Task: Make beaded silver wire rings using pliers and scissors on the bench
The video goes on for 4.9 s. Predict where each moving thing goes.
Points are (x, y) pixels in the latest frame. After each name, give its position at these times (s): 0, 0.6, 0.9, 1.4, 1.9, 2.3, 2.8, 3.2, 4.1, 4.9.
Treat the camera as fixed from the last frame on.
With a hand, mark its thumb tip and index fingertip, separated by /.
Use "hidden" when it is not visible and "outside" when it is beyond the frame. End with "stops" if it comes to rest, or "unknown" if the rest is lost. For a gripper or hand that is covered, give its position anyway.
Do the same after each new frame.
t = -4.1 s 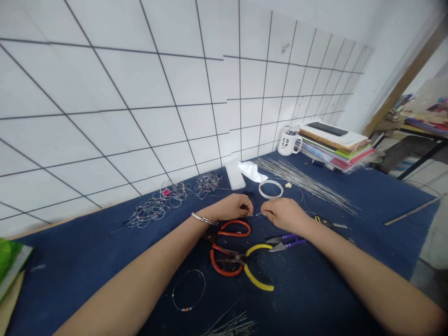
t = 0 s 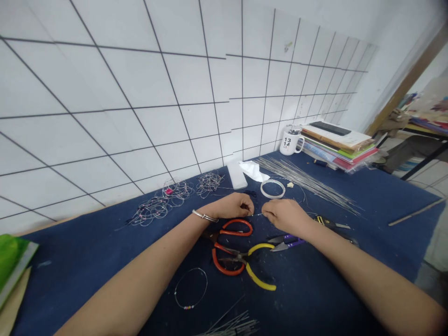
thin silver wire strand: (260, 214) (260, 214) (260, 214) (260, 214) (260, 214) (259, 214) (259, 215) (258, 216) (259, 215) (264, 202)
left hand: (246, 213)/(252, 216) (245, 212)/(252, 216) (245, 213)/(252, 216) (246, 213)/(252, 217) (246, 213)/(253, 216) (246, 215)/(253, 217) (245, 214)/(253, 217) (246, 214)/(253, 216) (249, 217)/(252, 219) (262, 205)/(260, 203)
right hand: (269, 213)/(269, 216) (269, 213)/(268, 216) (268, 214)/(267, 215) (268, 213)/(267, 216) (267, 213)/(266, 216) (267, 214)/(266, 216) (268, 214)/(266, 217) (266, 215)/(266, 218) (267, 214)/(264, 217) (265, 210)/(265, 208)

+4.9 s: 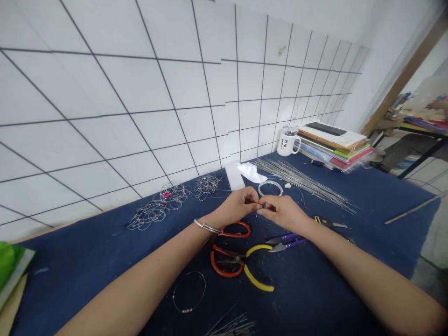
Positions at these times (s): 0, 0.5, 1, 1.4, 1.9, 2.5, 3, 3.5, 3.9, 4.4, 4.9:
thin silver wire strand: (260, 203) (257, 203) (261, 204) (259, 211) (257, 211) (257, 211) (257, 212) (257, 212) (257, 211) (259, 209) (262, 208)
left hand: (259, 206)/(257, 204) (250, 199)/(247, 197) (246, 211)/(250, 209) (245, 210)/(249, 210) (244, 210)/(248, 211) (244, 210)/(249, 211) (244, 210)/(248, 212) (243, 210)/(247, 212) (244, 212)/(247, 213) (246, 210)/(250, 211) (257, 211)/(260, 212)
right hand: (262, 212)/(262, 209) (265, 205)/(266, 208) (275, 206)/(274, 210) (271, 212)/(270, 215) (269, 212)/(270, 215) (270, 212)/(271, 216) (269, 213)/(268, 216) (268, 213)/(269, 216) (269, 212)/(269, 215) (269, 210)/(269, 215) (266, 212)/(262, 207)

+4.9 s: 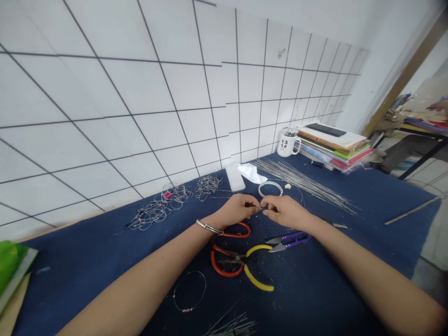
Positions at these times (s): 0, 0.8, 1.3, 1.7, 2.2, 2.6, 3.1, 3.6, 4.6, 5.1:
left hand: (257, 211)/(260, 212) (247, 203)/(248, 204) (252, 217)/(256, 216) (252, 216)/(256, 216) (252, 216)/(256, 217) (251, 216)/(256, 217) (254, 217)/(258, 218) (256, 213)/(259, 214) (246, 200)/(248, 201) (243, 206)/(246, 205)
right hand: (266, 213)/(262, 207) (286, 200)/(289, 204) (286, 207)/(288, 211) (282, 209)/(284, 213) (283, 209)/(285, 213) (283, 210)/(286, 213) (284, 210)/(287, 215) (282, 210)/(284, 213) (273, 205)/(273, 210) (271, 204)/(272, 208)

